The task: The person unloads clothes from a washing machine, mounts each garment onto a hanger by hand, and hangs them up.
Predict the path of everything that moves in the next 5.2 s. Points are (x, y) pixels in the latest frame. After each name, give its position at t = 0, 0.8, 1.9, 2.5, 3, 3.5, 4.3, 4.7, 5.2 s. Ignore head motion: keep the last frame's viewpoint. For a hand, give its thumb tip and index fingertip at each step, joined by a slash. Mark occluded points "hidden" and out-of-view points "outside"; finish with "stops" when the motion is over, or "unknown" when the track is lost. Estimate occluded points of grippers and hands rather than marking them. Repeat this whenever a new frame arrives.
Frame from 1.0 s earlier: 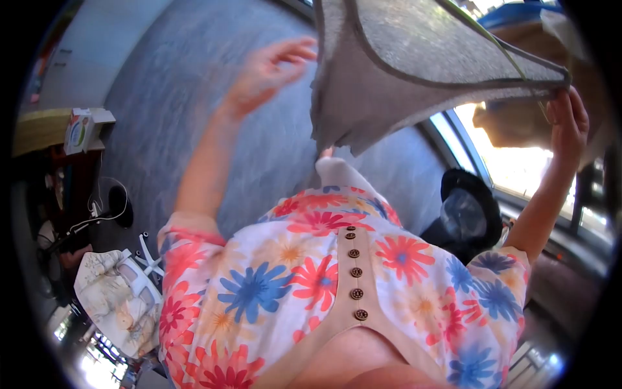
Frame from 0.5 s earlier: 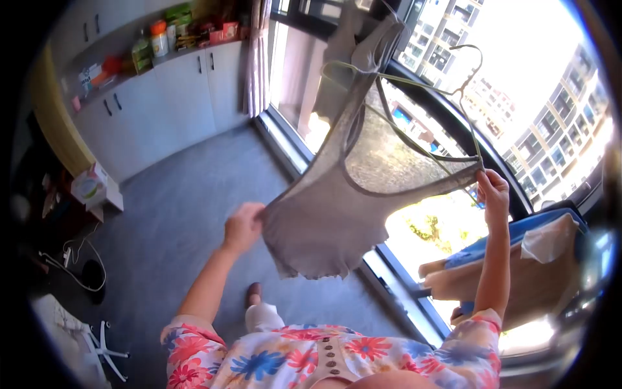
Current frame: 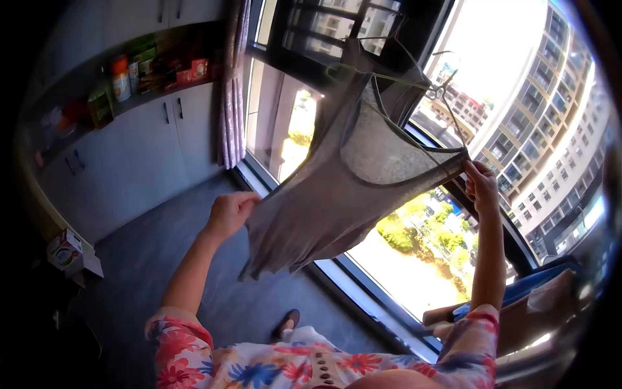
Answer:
grey tank top: (335, 185) (360, 109) (338, 145) (334, 147) (332, 158) (342, 167) (346, 169) (363, 183) (345, 186)
green wire hanger: (423, 89) (405, 40) hidden hidden hidden hidden hidden hidden hidden
left hand: (251, 203)/(255, 199) (284, 109)/(288, 109) (286, 121)/(291, 118) (286, 118)/(290, 116) (283, 108)/(287, 104) (287, 110)/(289, 107) (304, 107)/(307, 105) (305, 162)/(310, 157) (293, 155)/(295, 158)
right hand: (468, 162)/(466, 171) (437, 70)/(439, 78) (367, 151)/(371, 147) (358, 158)/(365, 141) (396, 190)/(396, 187) (408, 198)/(409, 198) (407, 181)/(411, 181) (361, 203)/(377, 205) (359, 221)/(358, 224)

